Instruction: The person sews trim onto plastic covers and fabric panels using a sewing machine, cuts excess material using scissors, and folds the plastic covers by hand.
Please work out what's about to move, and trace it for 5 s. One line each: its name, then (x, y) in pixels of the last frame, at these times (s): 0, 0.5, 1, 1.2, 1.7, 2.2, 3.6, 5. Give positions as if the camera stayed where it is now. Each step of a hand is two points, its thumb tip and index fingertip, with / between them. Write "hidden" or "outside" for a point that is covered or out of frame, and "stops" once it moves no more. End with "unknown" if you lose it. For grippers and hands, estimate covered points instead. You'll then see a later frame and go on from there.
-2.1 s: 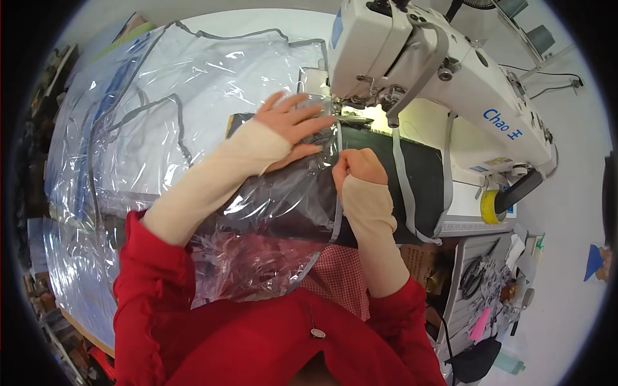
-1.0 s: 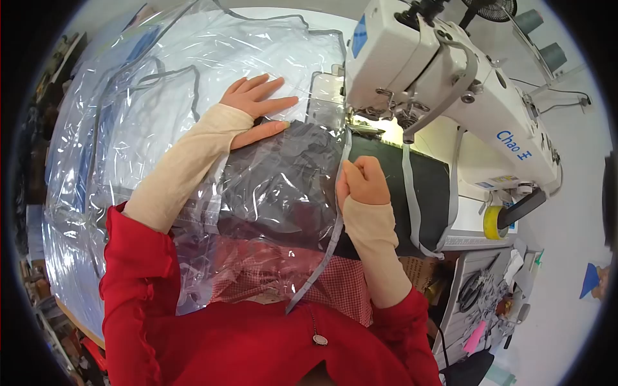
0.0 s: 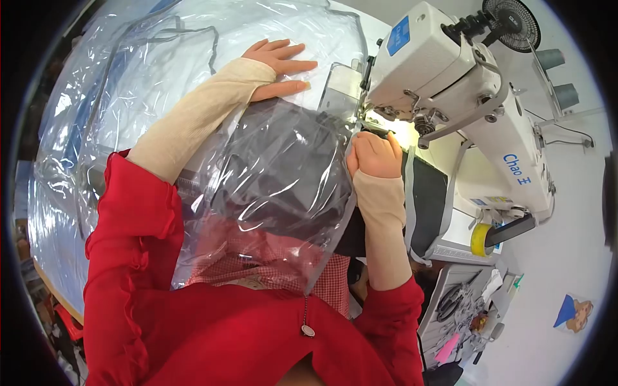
clear plastic cover with gray trim: (222, 106) (204, 102) (199, 95) (198, 93) (175, 115) (185, 136) (212, 110) (245, 96)
left hand: (301, 87)/(312, 64) (307, 76)/(315, 54) unknown
right hand: (355, 151)/(354, 143) (357, 148)/(358, 139) (361, 151)/(359, 138) (362, 152)/(359, 136) (312, 200)/(298, 184) (328, 191)/(328, 174) (345, 179)/(345, 169) (355, 179)/(353, 171)

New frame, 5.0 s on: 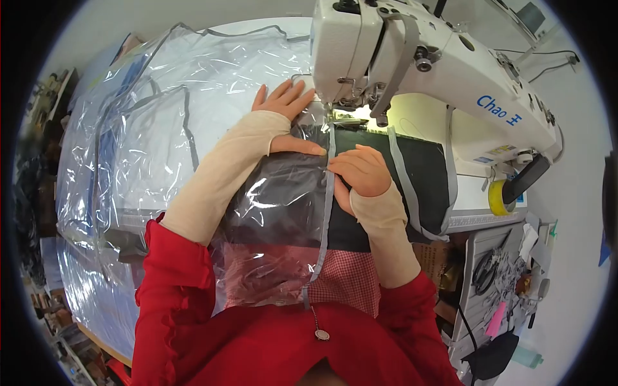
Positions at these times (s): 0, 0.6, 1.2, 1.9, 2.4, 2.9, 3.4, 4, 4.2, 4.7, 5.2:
clear plastic cover with gray trim: (208, 140) (202, 137) (173, 154) (150, 173) (144, 178) (143, 235) stops
gray trim tape: (406, 183) (406, 183) (406, 183) (406, 183) (401, 187) (403, 193) (445, 181) (370, 193) (370, 210) (382, 172) (404, 195)
left hand: (315, 159)/(308, 92) (318, 125)/(305, 68) (315, 115)/(297, 64) (254, 149)/(250, 95) (184, 220)/(184, 182) (372, 215)/(373, 173) (357, 213)/(363, 195) (359, 165)/(365, 163) (384, 172)/(389, 181) (336, 206)/(352, 200) (382, 191)/(376, 187)
right hand: (339, 177)/(332, 171) (337, 173)/(333, 166) (328, 179)/(320, 164) (310, 168)/(306, 158) (406, 215)/(415, 206) (353, 264)/(338, 260) (436, 122)/(447, 132) (351, 208)/(345, 207) (290, 291)/(286, 292) (426, 159)/(415, 157) (412, 204)/(394, 189)

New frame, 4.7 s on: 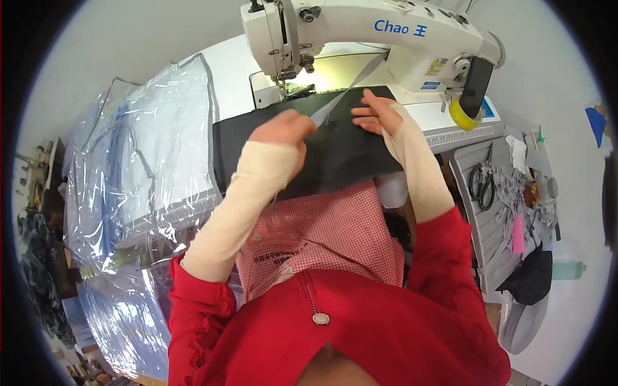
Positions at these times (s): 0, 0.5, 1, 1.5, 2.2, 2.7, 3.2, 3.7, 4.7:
gray trim tape: (328, 109) (353, 120) (371, 139) (315, 148) (355, 154) (361, 178) (361, 160) (353, 165) (343, 163)
black-handled scissors: (484, 181) (484, 181) (484, 181) (484, 181) (484, 181) (482, 180) (444, 177) (371, 220) (373, 220)
left hand: (298, 142)/(308, 132) (323, 112)/(326, 120) (327, 170)/(333, 180) (249, 213)/(263, 198) (320, 165)/(308, 152) (341, 167)/(353, 143) (346, 170)/(351, 134) (334, 183)/(335, 137) (331, 194)/(344, 149)
right hand: (366, 92)/(361, 98) (354, 116)/(339, 115) (363, 143)/(352, 130) (321, 193)/(337, 131) (331, 181)/(320, 174) (476, 188)/(491, 182) (442, 183)/(426, 191) (382, 234)/(356, 236) (387, 246)/(363, 236)

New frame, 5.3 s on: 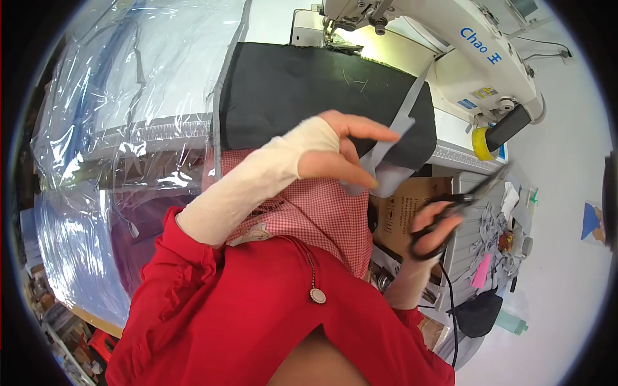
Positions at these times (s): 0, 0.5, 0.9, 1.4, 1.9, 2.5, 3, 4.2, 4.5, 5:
gray trim tape: (381, 148) (408, 157) (422, 154) (375, 128) (393, 109) (390, 111) (391, 110) (386, 97) stops
black-handled scissors: (456, 207) (473, 209) (470, 219) stops
left hand: (362, 181)/(393, 141) (380, 214)/(411, 180) (387, 206)/(415, 177) (373, 98)/(370, 85) (330, 54)/(333, 45) (317, 54)/(322, 48) (319, 55)/(322, 51) (320, 58)/(324, 55) stops
right hand: (456, 214)/(433, 211) (477, 206)/(482, 208) (490, 197)/(489, 188) (381, 118)/(378, 105) (376, 57)/(381, 54) (363, 54)/(374, 55) (361, 53)/(363, 45) (360, 62)/(361, 48) (366, 62)/(364, 53) (363, 56)/(362, 48)

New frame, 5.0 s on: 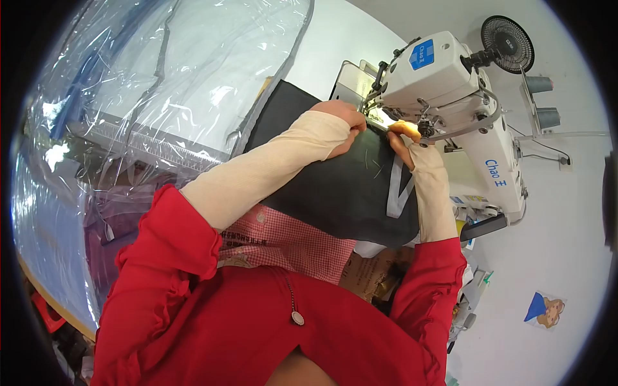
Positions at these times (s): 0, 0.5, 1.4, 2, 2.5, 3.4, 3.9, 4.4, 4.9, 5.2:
clear plastic cover with gray trim: (169, 68) (169, 68) (169, 68) (169, 68) (169, 68) (169, 68) (169, 68) (169, 68) (169, 68) (149, 86)
gray trim tape: (394, 191) (394, 190) (393, 187) (390, 186) (390, 185) (390, 144) (385, 141) (392, 156) (398, 191) (398, 191)
left hand: (353, 132)/(359, 130) (353, 133)/(359, 129) (352, 121)/(354, 113) (361, 123)/(355, 118) (356, 124)/(352, 106) (359, 102)/(354, 97) (355, 90)/(354, 87) (347, 105)/(355, 90) (185, 263)/(185, 263) (116, 224)/(123, 206)
right hand: (390, 137)/(392, 128) (386, 138)/(391, 128) (384, 141)/(390, 129) (385, 145)/(396, 129) (397, 145)/(401, 141) (393, 144)/(395, 142) (392, 142)/(395, 140) (394, 166)/(406, 148) (271, 247)/(266, 234) (223, 215)/(218, 212)

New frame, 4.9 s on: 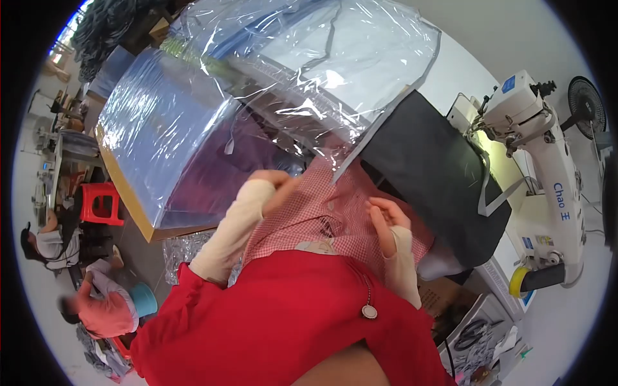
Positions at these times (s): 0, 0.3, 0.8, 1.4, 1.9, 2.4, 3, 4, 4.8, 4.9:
clear plastic cover with gray trim: (314, 63) (313, 61) (324, 62) (328, 66) (298, 54) (300, 38) (304, 20) (315, 50) (322, 66) (321, 67)
left hand: (300, 184)/(296, 189) (252, 133)/(261, 128) (220, 75)/(255, 86) (236, 54)/(220, 40) unknown
right hand: (374, 208)/(373, 197) (348, 166)/(341, 166) (420, 172)/(411, 176) (385, 207)/(407, 189) (404, 168)/(399, 162) unknown

